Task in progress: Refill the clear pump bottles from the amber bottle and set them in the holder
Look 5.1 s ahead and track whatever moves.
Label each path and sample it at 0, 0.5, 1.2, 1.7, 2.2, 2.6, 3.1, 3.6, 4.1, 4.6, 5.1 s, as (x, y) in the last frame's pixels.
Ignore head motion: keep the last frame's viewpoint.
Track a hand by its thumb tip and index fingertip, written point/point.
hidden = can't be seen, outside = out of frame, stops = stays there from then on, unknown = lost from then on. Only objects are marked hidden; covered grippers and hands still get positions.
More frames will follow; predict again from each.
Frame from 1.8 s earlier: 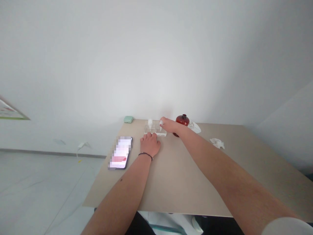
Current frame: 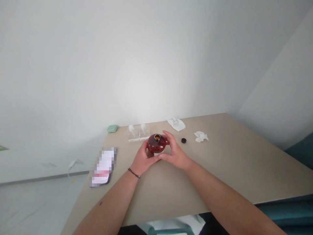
amber bottle with white label: (156, 144) (154, 147) (161, 154) (159, 152) (158, 154) (160, 157) (161, 151) (158, 148) (155, 145) (152, 144) (152, 146)
crumpled white tissue: (201, 136) (197, 133) (172, 144) (173, 148) (168, 135) (166, 142) (176, 136) (167, 137) (168, 138) (192, 130) (191, 133)
left hand: (161, 155)/(154, 138) (156, 153)/(150, 140) (164, 166)/(160, 146) (164, 165)/(159, 148) (162, 161)/(160, 145) (164, 169)/(162, 148) (166, 164)/(160, 145) (163, 159)/(155, 142) (156, 153)/(151, 138) (156, 153)/(149, 137) (157, 153)/(151, 139)
right hand: (158, 155)/(162, 131) (197, 135)/(198, 131) (172, 141)/(171, 143) (171, 149)/(167, 148) (173, 144)/(166, 141) (174, 144)/(172, 134) (182, 136)/(184, 129) (176, 141)/(169, 136) (174, 142)/(166, 135) (195, 130)/(192, 123) (191, 133)/(189, 128)

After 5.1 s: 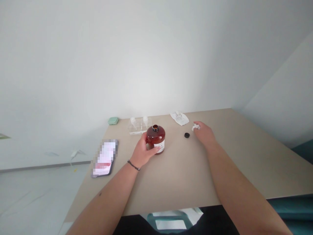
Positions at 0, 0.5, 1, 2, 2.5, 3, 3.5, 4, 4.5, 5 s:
amber bottle with white label: (156, 139) (157, 140) (160, 144) (165, 153) (164, 154) (166, 155) (166, 154) (168, 151) (166, 145) (157, 141)
black bottle cap: (187, 135) (187, 135) (184, 128) (175, 137) (175, 138) (178, 143) (177, 140) (176, 138) (175, 137) (159, 125)
crumpled white tissue: (196, 127) (194, 125) (196, 125) (196, 125) (196, 125) (196, 125) (196, 125) (196, 125) (196, 125) (180, 126)
left hand: (160, 147)/(154, 132) (161, 147)/(155, 132) (164, 151)/(159, 136) (168, 159)/(166, 147) (167, 160)/(166, 147) (169, 163)/(167, 146) (169, 162)/(165, 147) (169, 162)/(165, 144) (165, 154)/(160, 138) (160, 144)/(154, 134)
right hand: (195, 128)/(193, 122) (193, 126)/(191, 124) (182, 127)/(180, 126) (182, 133)/(171, 134) (178, 138)/(174, 134) (177, 140)/(180, 143) (175, 140)/(174, 140) (173, 140)/(182, 147) (184, 125)/(183, 134) (176, 127)/(176, 121)

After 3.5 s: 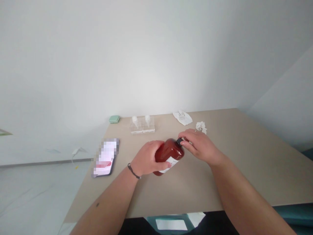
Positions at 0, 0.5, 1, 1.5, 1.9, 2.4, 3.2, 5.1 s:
amber bottle with white label: (168, 156) (170, 152) (168, 146) (159, 142) (160, 138) (165, 155) (166, 152) (160, 187)
black bottle cap: (180, 141) (179, 139) (178, 137) (162, 125) (166, 127) (171, 135) (171, 129) (186, 176)
crumpled white tissue: (202, 127) (202, 127) (202, 127) (185, 127) (176, 135) (183, 137) (182, 132) (179, 172)
left hand: (172, 164)/(168, 148) (171, 164)/(167, 145) (168, 155)/(162, 139) (162, 145)/(156, 134) (165, 148)/(154, 134) (167, 158)/(169, 146) (159, 142)/(166, 138) (162, 170)/(170, 166)
right hand: (178, 142)/(177, 141) (177, 141)/(185, 148) (188, 125)/(186, 134) (179, 127)/(179, 121) (172, 131)/(168, 128) (175, 134)/(169, 133) (180, 131)/(171, 128) (176, 165)/(168, 178)

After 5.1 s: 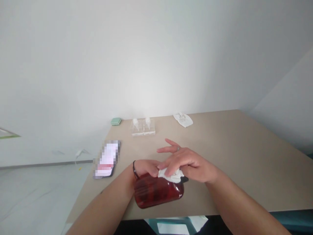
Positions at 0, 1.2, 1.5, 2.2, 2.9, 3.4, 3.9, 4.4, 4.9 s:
amber bottle with white label: (159, 189) (163, 147) (163, 147) (162, 148) (159, 144) (158, 146) (155, 140) (154, 142) (154, 144)
black bottle cap: (185, 179) (165, 134) (166, 134) (162, 135) (159, 133) (158, 140) (152, 132) (151, 134) (150, 136)
crumpled white tissue: (171, 174) (173, 135) (172, 138) (172, 144) (168, 145) (167, 144) (165, 143) (165, 147) (165, 146)
left hand: (161, 173)/(170, 169) (169, 154)/(158, 135) (167, 153)/(156, 132) (165, 152)/(155, 134) (163, 149)/(151, 133) (164, 154)/(152, 134) (160, 149)/(149, 129) unknown
right hand: (174, 168)/(166, 180) (175, 139)/(169, 132) (175, 140)/(164, 132) (173, 139)/(161, 133) (172, 139)/(163, 133) (170, 138)/(156, 139) (168, 143)/(160, 132) (169, 140)/(158, 134) (167, 140)/(156, 137)

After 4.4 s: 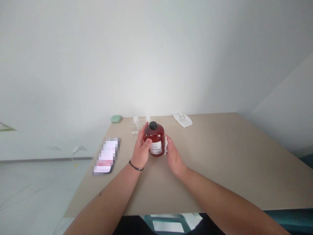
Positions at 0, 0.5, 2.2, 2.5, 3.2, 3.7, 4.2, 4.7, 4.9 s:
amber bottle with white label: (155, 140) (155, 142) hidden (150, 139) (153, 141) (149, 139) (147, 139) (151, 141) (151, 141)
black bottle cap: (153, 132) (152, 133) hidden (146, 136) (144, 138) (139, 134) (139, 131) (147, 132) (148, 131)
crumpled white tissue: (166, 145) (166, 144) (163, 148) (165, 147) (162, 156) (163, 153) (169, 146) (185, 138) (193, 134)
right hand: (170, 138)/(159, 132) (168, 138)/(157, 135) (172, 134)/(155, 139) (173, 133)/(157, 138) (167, 136)/(151, 138) (164, 137)/(152, 139) (168, 137)/(161, 141) (182, 128)/(182, 133) (190, 129)/(190, 129)

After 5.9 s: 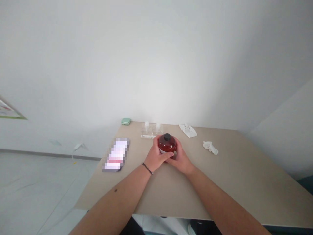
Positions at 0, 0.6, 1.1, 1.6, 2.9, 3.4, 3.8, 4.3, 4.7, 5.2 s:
amber bottle with white label: (167, 146) (179, 130) (173, 130) hidden (172, 129) stops
black bottle cap: (167, 137) (183, 120) (175, 120) hidden (174, 119) stops
left hand: (173, 152)/(163, 136) (152, 135)/(139, 125) (154, 134)/(145, 126) (154, 136)/(142, 125) (137, 186)/(127, 165) (127, 177)/(121, 160) (128, 177)/(119, 160) stops
right hand: (164, 158)/(169, 137) (174, 134)/(185, 124) (169, 135)/(178, 123) unknown

